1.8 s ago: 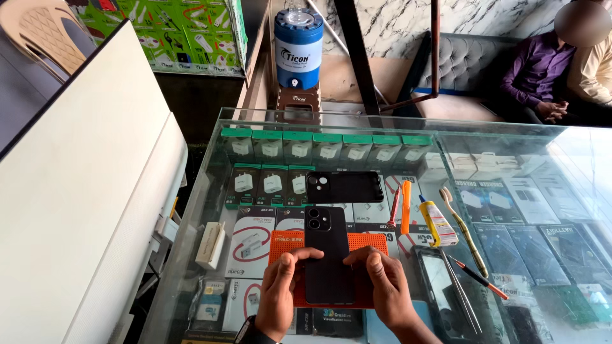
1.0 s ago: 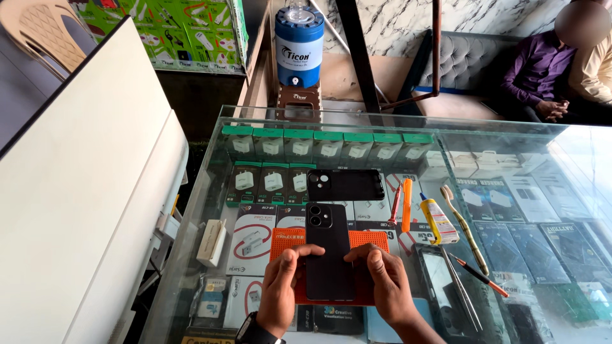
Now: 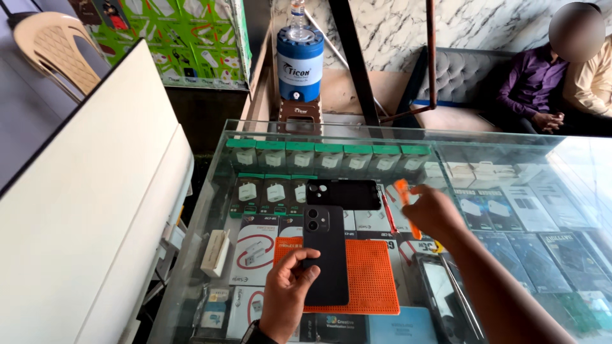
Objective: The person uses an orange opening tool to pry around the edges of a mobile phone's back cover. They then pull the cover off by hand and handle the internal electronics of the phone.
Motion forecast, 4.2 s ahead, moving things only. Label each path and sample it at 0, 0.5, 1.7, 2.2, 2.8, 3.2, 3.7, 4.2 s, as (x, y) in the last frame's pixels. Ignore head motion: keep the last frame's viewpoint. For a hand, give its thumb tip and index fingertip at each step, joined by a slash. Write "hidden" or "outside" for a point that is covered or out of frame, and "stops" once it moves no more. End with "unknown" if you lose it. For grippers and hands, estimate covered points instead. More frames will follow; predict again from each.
orange opening tool: (408, 207) (426, 250) (441, 272) (387, 294) (384, 256) (395, 278) (398, 260) (398, 259)
left hand: (317, 267)/(318, 256) (319, 268)/(319, 256) (322, 270)/(320, 254) (310, 271)/(287, 226) (322, 251)/(313, 231) (319, 255)/(313, 237) (321, 246)/(311, 237) (325, 250)/(302, 207)
right hand: (407, 212)/(415, 193) (445, 243)/(418, 240) (448, 277)/(444, 268) (398, 299)/(391, 279) (384, 246)/(373, 259) (405, 267)/(392, 246) (384, 243)/(373, 238) (364, 240)/(368, 236)

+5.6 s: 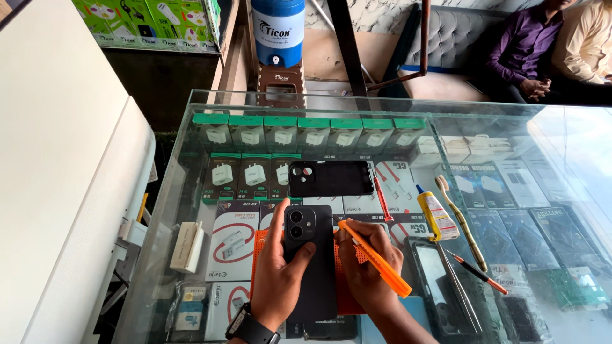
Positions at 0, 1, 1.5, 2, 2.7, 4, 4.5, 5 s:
black mobile phone: (311, 262) (312, 267) (315, 269) (317, 267) (315, 269) (314, 250) (313, 250) (319, 245)
dark phone back cover: (311, 262) (312, 267) (315, 269) (317, 267) (315, 269) (314, 250) (313, 250) (319, 245)
orange opening tool: (375, 258) (394, 241) (396, 241) (405, 247) (395, 246) (397, 261) (403, 268) (409, 289)
left hand: (312, 243)/(287, 198) (309, 245)/(287, 202) (311, 245)/(288, 203) (316, 247)/(289, 198) (313, 252)/(287, 202) (308, 230)/(276, 193) (305, 230)/(272, 195) (343, 243)/(283, 185)
right hand: (344, 234)/(350, 224) (362, 228)/(359, 226) (366, 230)/(361, 227) (372, 237)/(365, 233) (373, 231)/(362, 229) (350, 244)/(355, 243) (356, 261)/(361, 259) (349, 268)/(351, 259)

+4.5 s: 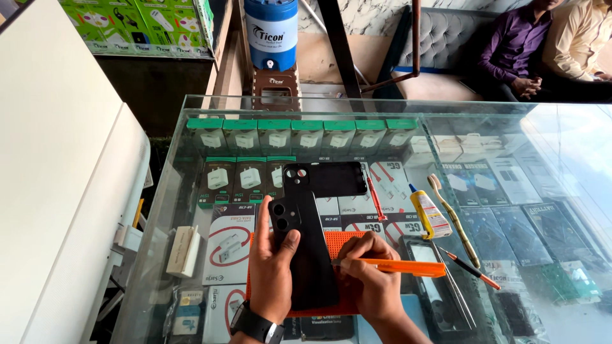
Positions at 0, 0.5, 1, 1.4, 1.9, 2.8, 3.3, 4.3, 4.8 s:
black mobile phone: (306, 250) (311, 245) (312, 247) (309, 249) (307, 254) (314, 265) (317, 268) (322, 252) (321, 256)
orange opening tool: (394, 267) (399, 287) (395, 285) (389, 289) (403, 268) (422, 274) stops
left hand: (297, 232)/(264, 197) (335, 243)/(274, 187) (325, 248)/(284, 188) (316, 259)/(293, 194) (309, 266)/(283, 193) (315, 292)/(295, 195) (318, 297)/(305, 196) (322, 269)/(302, 198) (315, 265)/(319, 212)
right hand: (348, 261)/(353, 258) (342, 268)/(343, 259) (336, 273)/(336, 266) (330, 280)/(329, 272) (398, 260)/(387, 239) (323, 309)/(315, 260) (324, 302)/(319, 247) (313, 299)/(334, 235) (310, 297)/(322, 232)

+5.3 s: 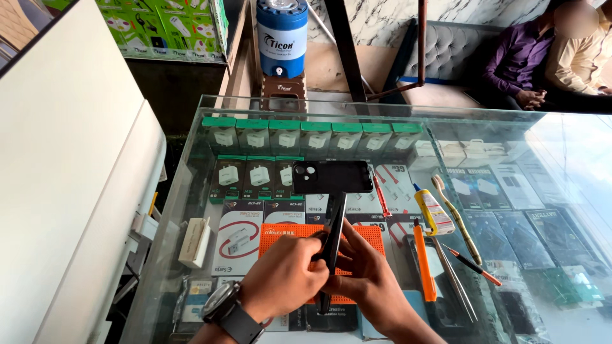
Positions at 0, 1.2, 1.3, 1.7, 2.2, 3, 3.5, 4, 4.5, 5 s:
black mobile phone: (331, 248) (353, 216) (351, 215) (348, 227) (348, 232) (364, 231) (421, 232) (367, 264) (334, 256) (319, 261)
dark phone back cover: hidden hidden hidden hidden (336, 228) (297, 235) (171, 217) (252, 181) (246, 188) (246, 188)
left hand: (321, 263)/(307, 269) (345, 218)/(327, 160) (340, 216)/(327, 159) (338, 226)/(329, 173) (326, 222)/(327, 176) (299, 213)/(294, 219) (158, 208)/(172, 179) (246, 186)/(210, 161) (262, 264)/(242, 231) (270, 290)/(252, 241)
right hand: (326, 282)/(332, 212) (332, 257)/(336, 222) (334, 258)/(337, 222) (331, 267)/(335, 240) (338, 264)/(337, 242) (371, 260)/(361, 226) (435, 260)/(409, 211) (382, 263)/(378, 241) (342, 246)/(328, 225) (385, 265)/(394, 238)

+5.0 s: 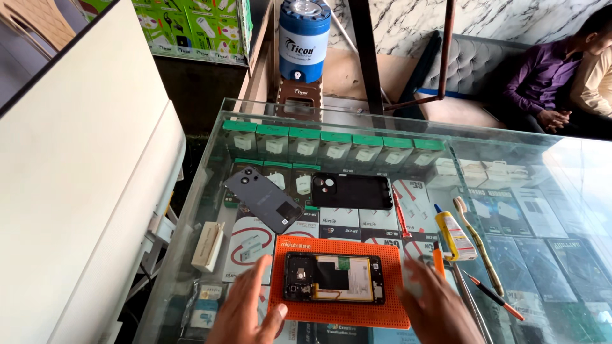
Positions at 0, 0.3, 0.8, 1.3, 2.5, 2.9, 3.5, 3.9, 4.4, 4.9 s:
small red screwdriver: (400, 214) (400, 214) (400, 214) (436, 239) (394, 255) (394, 253) (394, 249) (389, 252) (397, 250) (398, 249)
left hand: (281, 306)/(265, 253) (283, 314)/(277, 257) (294, 300)/(284, 231) (292, 303)/(283, 232) (290, 302)/(282, 232) (290, 303)/(278, 232) (291, 304)/(282, 232) stops
right hand: (400, 287)/(410, 259) (388, 314)/(401, 278) (394, 273)/(404, 233) (450, 233)/(454, 231) (395, 259)/(394, 252) (378, 251)/(390, 253) (381, 248)/(385, 244) (388, 254)/(405, 258) (403, 249)/(383, 225) (390, 249)/(396, 246)

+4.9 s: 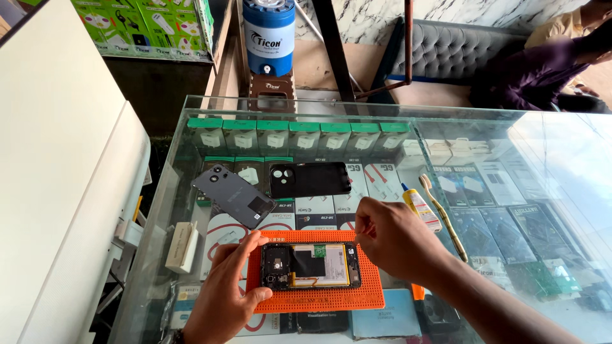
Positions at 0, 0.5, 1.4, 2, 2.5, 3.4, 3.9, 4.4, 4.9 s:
small red screwdriver: (365, 232) (359, 235) (362, 237) (365, 239) (365, 242) (362, 243) (361, 244) (366, 238) (367, 245)
right hand: (360, 233)/(365, 229) (356, 244)/(345, 226) (357, 240)/(367, 231) (362, 243)/(365, 236) (365, 247)/(361, 243) (349, 245)/(359, 246) (383, 253)/(345, 226) (355, 249)/(373, 241) (365, 251)/(368, 243)

